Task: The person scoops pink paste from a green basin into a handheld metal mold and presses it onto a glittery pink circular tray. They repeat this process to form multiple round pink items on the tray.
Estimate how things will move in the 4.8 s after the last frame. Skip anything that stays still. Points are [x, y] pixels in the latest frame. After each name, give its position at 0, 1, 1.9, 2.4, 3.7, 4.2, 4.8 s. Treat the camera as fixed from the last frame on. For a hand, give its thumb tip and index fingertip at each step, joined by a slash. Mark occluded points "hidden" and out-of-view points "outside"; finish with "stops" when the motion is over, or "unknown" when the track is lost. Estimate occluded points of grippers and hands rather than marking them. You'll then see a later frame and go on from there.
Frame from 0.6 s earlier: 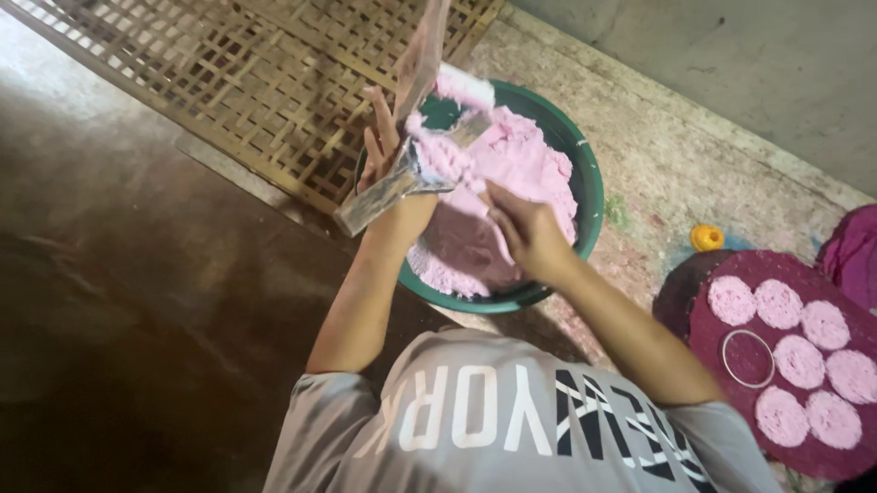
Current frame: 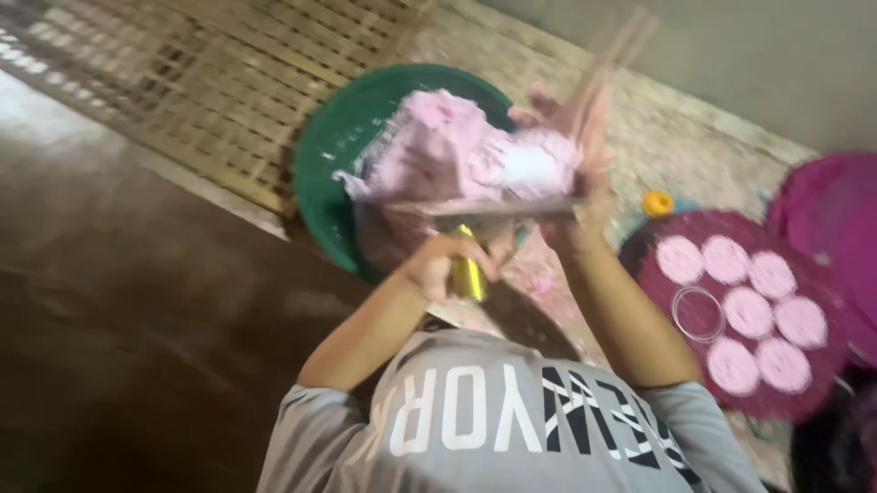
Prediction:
handheld wooden and metal press mold: [528, 189] [847, 323] [750, 306] [747, 288] [750, 300] [858, 395] outside
left hand: [481, 257]/[490, 249] [772, 299]/[835, 271] [666, 222]/[668, 234] [673, 199]/[676, 212] [651, 280]/[651, 271] [650, 343]/[691, 282] [671, 331]/[691, 266]
right hand: [584, 174]/[585, 108] outside/[758, 394] [767, 352]/[746, 401] [745, 335]/[725, 360] [757, 348]/[726, 348] [833, 465]/[766, 421] outside/[838, 428]

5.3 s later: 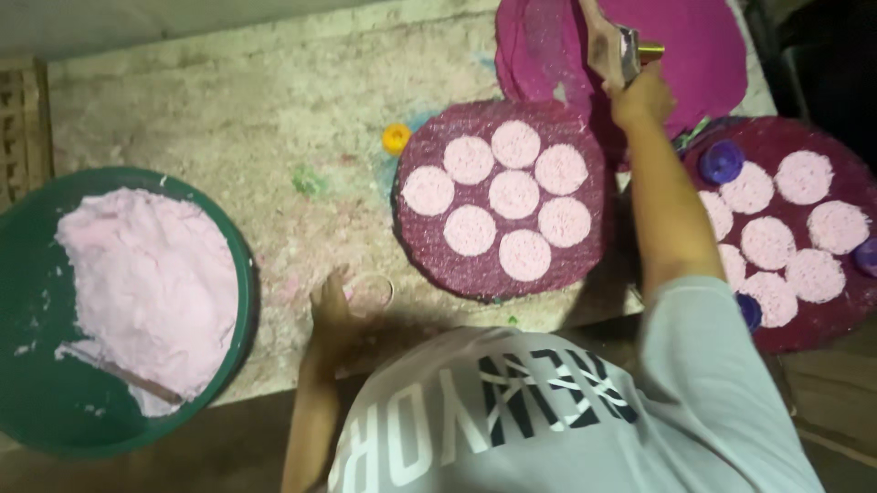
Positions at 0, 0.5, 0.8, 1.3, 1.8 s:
handheld wooden and metal press mold: [615, 51] [645, 43] stops
glittery dark pink round tray: [502, 199] [520, 190] [638, 165] [754, 231] [739, 227]
left hand: [382, 310]/[342, 262] [417, 245]/[402, 219] [470, 183]/[470, 147] [646, 167]/[651, 126] [632, 157]/[628, 134]
right hand: [609, 83]/[646, 67] [603, 143]/[592, 134] [735, 177]/[738, 160] [842, 296]/[845, 284] [858, 330]/outside

